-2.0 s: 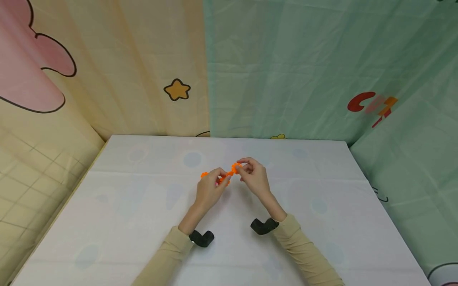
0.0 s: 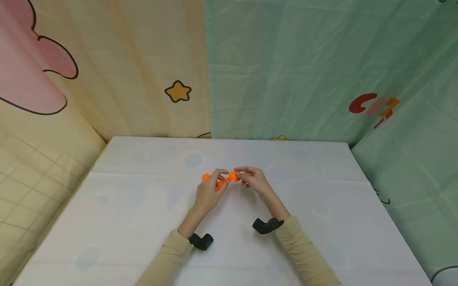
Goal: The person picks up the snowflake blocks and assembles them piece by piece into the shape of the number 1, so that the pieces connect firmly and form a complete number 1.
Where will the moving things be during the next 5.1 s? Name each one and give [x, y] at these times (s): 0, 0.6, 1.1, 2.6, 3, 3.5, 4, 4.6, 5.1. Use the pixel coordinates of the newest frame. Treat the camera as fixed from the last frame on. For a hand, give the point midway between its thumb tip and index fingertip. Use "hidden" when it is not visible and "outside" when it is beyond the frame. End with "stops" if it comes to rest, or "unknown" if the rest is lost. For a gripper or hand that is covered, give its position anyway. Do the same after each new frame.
orange and pink snowflake block chain: [220, 184] [216, 183] [205, 180] [204, 180] [205, 179] [208, 177] [211, 177] [213, 179] [215, 180]
orange snowflake block: [233, 176] [227, 176] [214, 171] [211, 171] [215, 171] [217, 170] [220, 171] [223, 172] [224, 173]
pink snowflake block: hidden [223, 184] [223, 184] [225, 183] [228, 179] [229, 171] [231, 165] stops
left hand: [227, 178] [222, 180] [210, 176] [209, 175] [212, 174] [214, 173] [217, 174] [220, 175] [222, 177]
right hand: [234, 173] [229, 173] [225, 179] [223, 184] [226, 180] [228, 170] [230, 164] stops

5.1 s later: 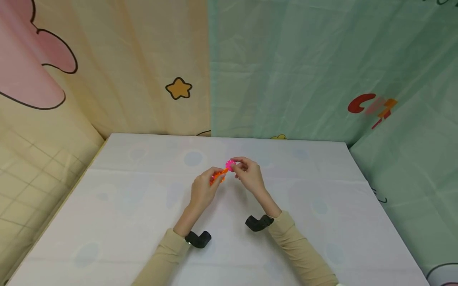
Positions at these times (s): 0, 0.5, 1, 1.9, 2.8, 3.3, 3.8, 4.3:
orange and pink snowflake block chain: [215, 178] [218, 174] [217, 175] [217, 175] [204, 171] [201, 171] stops
orange snowflake block: [224, 171] [224, 170] [224, 170] [222, 170] [209, 166] [205, 167] stops
pink snowflake block: [230, 165] [230, 164] [229, 165] [227, 166] [215, 163] [212, 163] stops
left hand: [222, 174] [223, 173] [224, 169] [223, 170] [211, 166] [208, 165] stops
right hand: [229, 163] [229, 163] [230, 162] [229, 163] [223, 169] [215, 172] [212, 177] [210, 181]

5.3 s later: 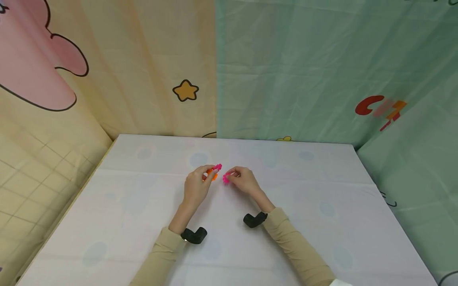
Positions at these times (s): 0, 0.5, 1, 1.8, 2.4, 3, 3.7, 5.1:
orange and pink snowflake block chain: [208, 173] [212, 176] [217, 177] [219, 176] [220, 176] [219, 177] [218, 179] [197, 172]
pink snowflake block: [218, 167] [221, 168] [226, 170] [226, 170] [228, 170] [227, 172] [225, 173] [202, 165]
pink snowflake block: [227, 179] [232, 169] [234, 164] [232, 164] [233, 167] [232, 169] [230, 170] [208, 159]
left hand: [215, 170] [218, 172] [223, 174] [225, 173] [227, 174] [226, 174] [225, 174] [204, 165]
right hand: [225, 177] [231, 167] [233, 163] [231, 162] [233, 165] [233, 166] [232, 166] [213, 174]

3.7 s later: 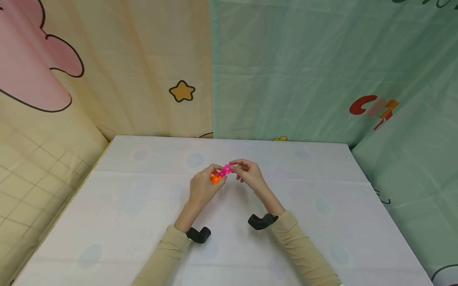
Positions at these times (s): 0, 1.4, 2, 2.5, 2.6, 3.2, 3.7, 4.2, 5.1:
orange and pink snowflake block chain: [215, 179] [194, 172] [195, 172] [198, 172] [199, 171] [205, 172] [208, 173] [212, 175] [216, 178]
pink snowflake block: [222, 172] [199, 165] [201, 164] [205, 164] [206, 164] [212, 165] [216, 167] [219, 168] [222, 171]
pink snowflake block: [227, 169] [205, 159] [207, 159] [211, 159] [213, 159] [218, 161] [221, 162] [224, 164] [225, 166]
orange snowflake block: [209, 177] [209, 177] [209, 177] [217, 172] [219, 169] [228, 161] stops
left hand: [222, 174] [201, 165] [203, 164] [207, 163] [208, 163] [213, 163] [217, 166] [221, 168] [223, 169]
right hand: [229, 166] [210, 174] [207, 178] [216, 171] [218, 169] [226, 159] stops

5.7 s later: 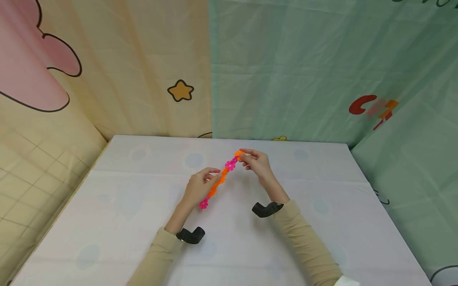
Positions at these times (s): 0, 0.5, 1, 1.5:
orange and pink snowflake block chain: [221, 180] [228, 178] [233, 180] [234, 179]
left hand: [220, 174] [223, 185] [229, 187] [231, 185]

